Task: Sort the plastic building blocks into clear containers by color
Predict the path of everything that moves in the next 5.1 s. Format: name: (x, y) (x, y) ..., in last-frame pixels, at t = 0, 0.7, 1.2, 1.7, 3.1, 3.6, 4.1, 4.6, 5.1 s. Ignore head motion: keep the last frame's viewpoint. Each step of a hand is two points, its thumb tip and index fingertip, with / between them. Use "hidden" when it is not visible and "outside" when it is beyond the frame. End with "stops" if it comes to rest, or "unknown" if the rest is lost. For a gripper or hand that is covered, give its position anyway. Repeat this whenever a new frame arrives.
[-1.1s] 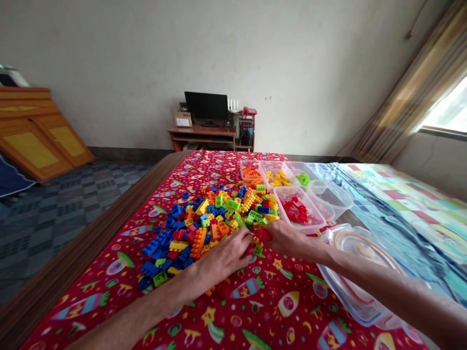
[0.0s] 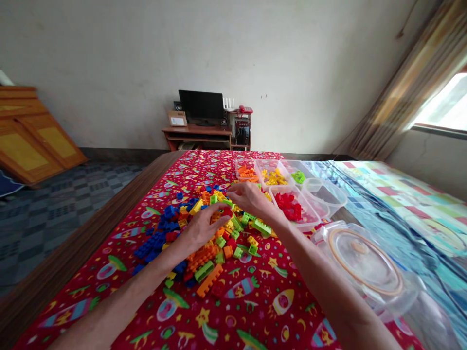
bunch of red blocks: (227, 211) (205, 202) (213, 221) (202, 211) (204, 211) (207, 213) (217, 215) (255, 206) (284, 199)
left hand: (231, 215)/(230, 208) (212, 206)/(210, 202) (216, 227)/(212, 227) (210, 214)/(213, 200) (211, 211)/(213, 214) (212, 204)/(216, 211) unknown
right hand: (230, 192)/(225, 194) (232, 215)/(223, 211) (221, 225)/(214, 226) (235, 209)/(227, 210) (224, 229)/(220, 215) (225, 214)/(219, 212) (220, 207)/(220, 212) (228, 198)/(228, 203) (286, 186)/(285, 187)

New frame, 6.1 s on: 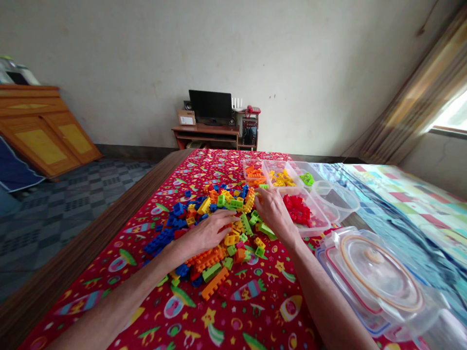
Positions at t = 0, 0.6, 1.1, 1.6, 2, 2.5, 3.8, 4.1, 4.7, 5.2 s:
bunch of yellow blocks: (252, 202) (249, 207) (247, 207) (231, 204) (227, 210) (234, 204) hidden hidden hidden hidden
bunch of yellow blocks: hidden hidden hidden hidden hidden hidden hidden hidden (236, 215) (257, 203)
left hand: (228, 226)/(239, 221) (231, 226)/(238, 229) (235, 247)/(233, 241) (223, 203)/(227, 203) (218, 200)/(233, 198) (220, 201)/(232, 198) (197, 189)/(203, 187) (185, 191)/(188, 189) (215, 209)/(219, 201) (223, 225)/(232, 214)
right hand: (260, 200)/(254, 196) (255, 209)/(247, 205) (257, 208)/(248, 204) (238, 207)/(236, 200) (222, 221)/(224, 210) (232, 212)/(232, 201) (221, 176)/(218, 176) (216, 185)/(213, 186) (239, 220)/(231, 220) (260, 211)/(256, 206)

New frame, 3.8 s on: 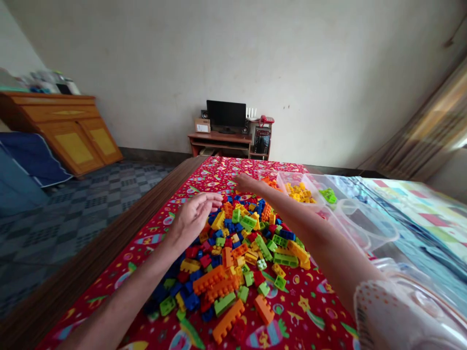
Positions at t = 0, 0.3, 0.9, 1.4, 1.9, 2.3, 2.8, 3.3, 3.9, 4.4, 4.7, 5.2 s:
bunch of yellow blocks: hidden hidden (255, 235) (280, 223) (279, 221) (278, 220) (269, 243) (279, 219) (268, 216) (255, 221) (274, 211) (313, 179)
left hand: (217, 203)/(222, 202) (201, 203)/(204, 200) (232, 226)/(237, 217) (240, 245)/(250, 232) (231, 218)/(225, 230) (237, 239)/(234, 233) (228, 246)/(237, 243) (239, 229)/(237, 226) (242, 231)/(246, 214) (252, 243)/(248, 214) (252, 244)/(253, 226) (251, 239)/(255, 238)
right hand: (237, 186)/(234, 187) (231, 196)/(229, 197) (258, 240)/(249, 239) (284, 233)/(279, 226) unknown

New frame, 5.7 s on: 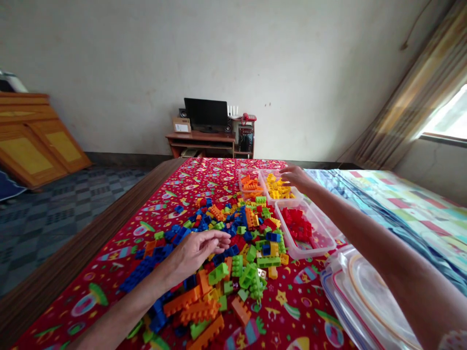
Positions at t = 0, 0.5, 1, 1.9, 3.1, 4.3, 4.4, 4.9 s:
bunch of yellow blocks: hidden hidden (259, 239) (257, 260) (239, 255) (243, 244) (245, 238) (238, 240)
left hand: (221, 240)/(230, 241) (228, 253)/(238, 252) (229, 262)/(233, 251) (232, 268)/(246, 259) (228, 268)/(230, 261) (219, 252)/(233, 227) (218, 251)/(233, 229) (231, 250)/(231, 225)
right hand: (281, 178)/(278, 175) (276, 234)/(267, 229) (259, 239)/(250, 233) (266, 265)/(260, 253) (251, 261)/(252, 259) (247, 254)/(248, 259) (247, 248)/(251, 253) (230, 255)/(242, 259)

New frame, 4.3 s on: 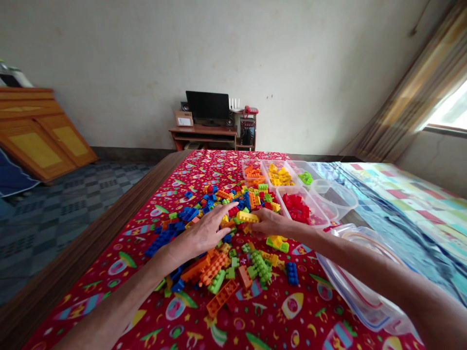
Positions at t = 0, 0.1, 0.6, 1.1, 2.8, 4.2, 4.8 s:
bunch of yellow blocks: (247, 219) (248, 214) (243, 214) (247, 215) (277, 169) hidden hidden
left hand: (226, 227)/(238, 207) (225, 226)/(238, 208) (236, 225)/(236, 206) (239, 226)/(237, 225) (243, 236)/(248, 238) (234, 221)/(238, 205) (226, 216)/(228, 215)
right hand: (250, 229)/(251, 233) (250, 224)/(253, 229) (236, 227)/(246, 232) (239, 229)/(251, 236) unknown

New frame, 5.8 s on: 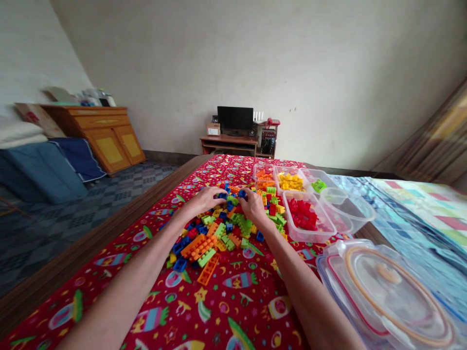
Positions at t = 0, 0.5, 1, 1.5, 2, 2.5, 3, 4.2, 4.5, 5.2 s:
bunch of blue blocks: (221, 195) (223, 189) (225, 194) (217, 192) (221, 194) (214, 187) (228, 195) (238, 194) (277, 172) (348, 187)
left hand: (226, 200)/(227, 197) (224, 194)/(226, 187) (229, 199)/(228, 198) (224, 196)/(220, 199) (229, 197)/(220, 201) (223, 186)/(216, 192) (231, 191)/(230, 191) (220, 181)/(221, 173) (219, 186)/(221, 179) (219, 187)/(224, 184)
right hand: (240, 198)/(238, 192) (242, 193)/(242, 190) (236, 199)/(233, 198) (231, 212)/(234, 209) (230, 204)/(235, 202) (236, 194)/(235, 196) (241, 191)/(230, 193) (229, 190)/(234, 188) (272, 161)/(275, 159) (342, 192)/(338, 189)

